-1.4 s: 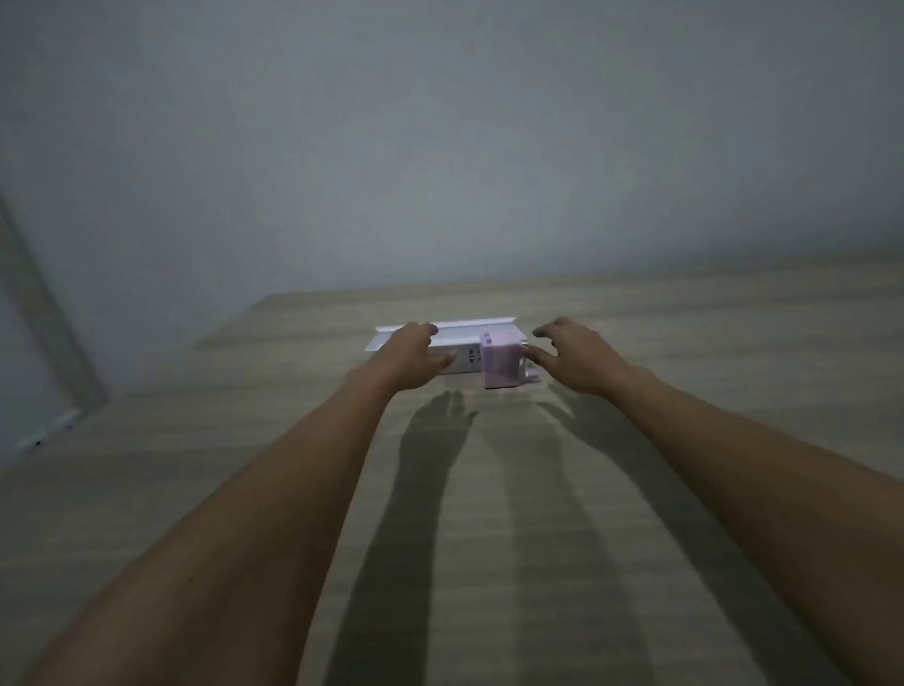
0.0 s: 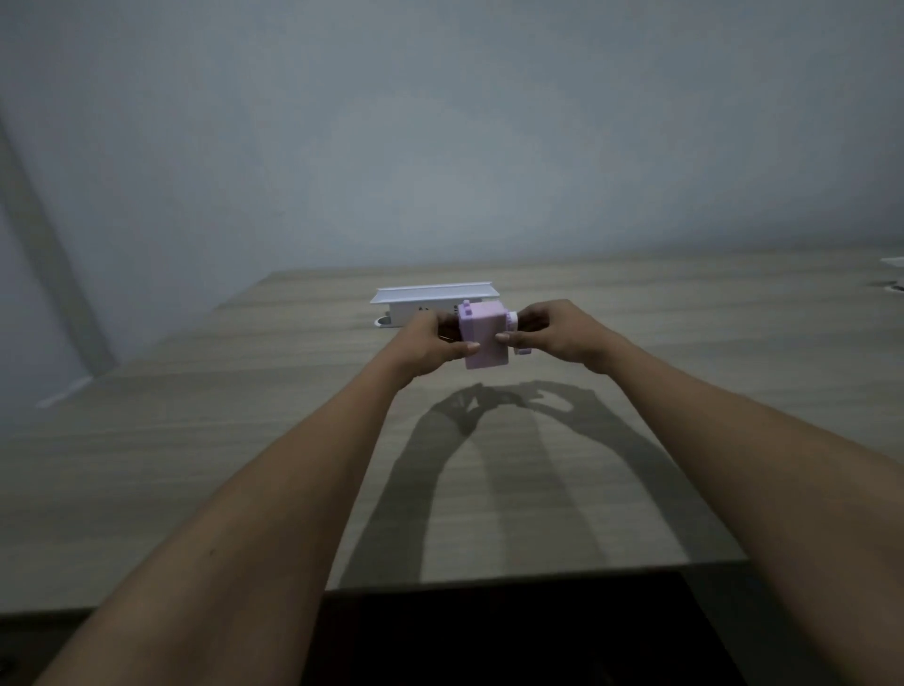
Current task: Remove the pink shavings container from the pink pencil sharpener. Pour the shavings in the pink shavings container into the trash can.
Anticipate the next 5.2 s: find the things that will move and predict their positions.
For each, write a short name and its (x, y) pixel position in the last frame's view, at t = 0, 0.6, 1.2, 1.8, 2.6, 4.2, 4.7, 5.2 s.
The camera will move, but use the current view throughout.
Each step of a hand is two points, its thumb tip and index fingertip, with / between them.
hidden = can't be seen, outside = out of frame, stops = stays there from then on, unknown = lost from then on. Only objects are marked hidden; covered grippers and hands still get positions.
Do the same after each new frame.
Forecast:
pink pencil sharpener: (484, 334) (484, 399) stops
pink shavings container: hidden hidden (441, 414) (471, 329) outside outside outside outside
left hand: (473, 352)/(471, 336) (471, 416)/(466, 392) (427, 429)/(414, 394) (454, 347)/(440, 309) (886, 389)/(851, 355) outside outside outside
right hand: (502, 342)/(505, 337) (503, 412)/(503, 384) (506, 410)/(501, 382) (511, 356)/(512, 314) outside unknown

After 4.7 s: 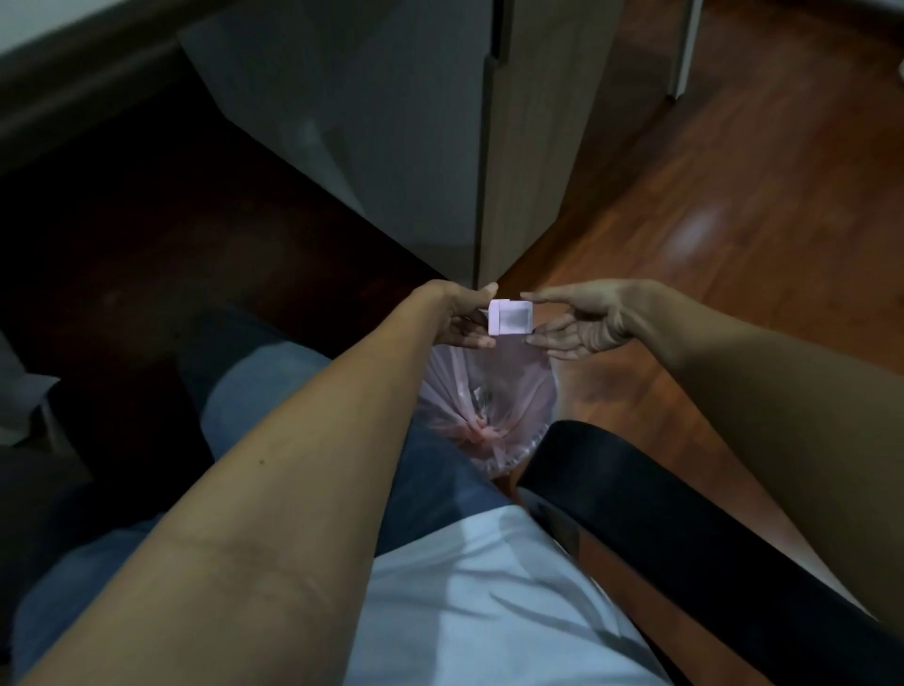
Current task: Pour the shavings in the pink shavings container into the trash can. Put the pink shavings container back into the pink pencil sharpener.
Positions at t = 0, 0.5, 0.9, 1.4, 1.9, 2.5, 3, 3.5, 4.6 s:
pink shavings container: (510, 317) (504, 279) (529, 172) outside outside hidden outside outside hidden
left hand: (498, 286)/(493, 323) (482, 288)/(479, 268) (504, 203)/(498, 165) outside outside unknown

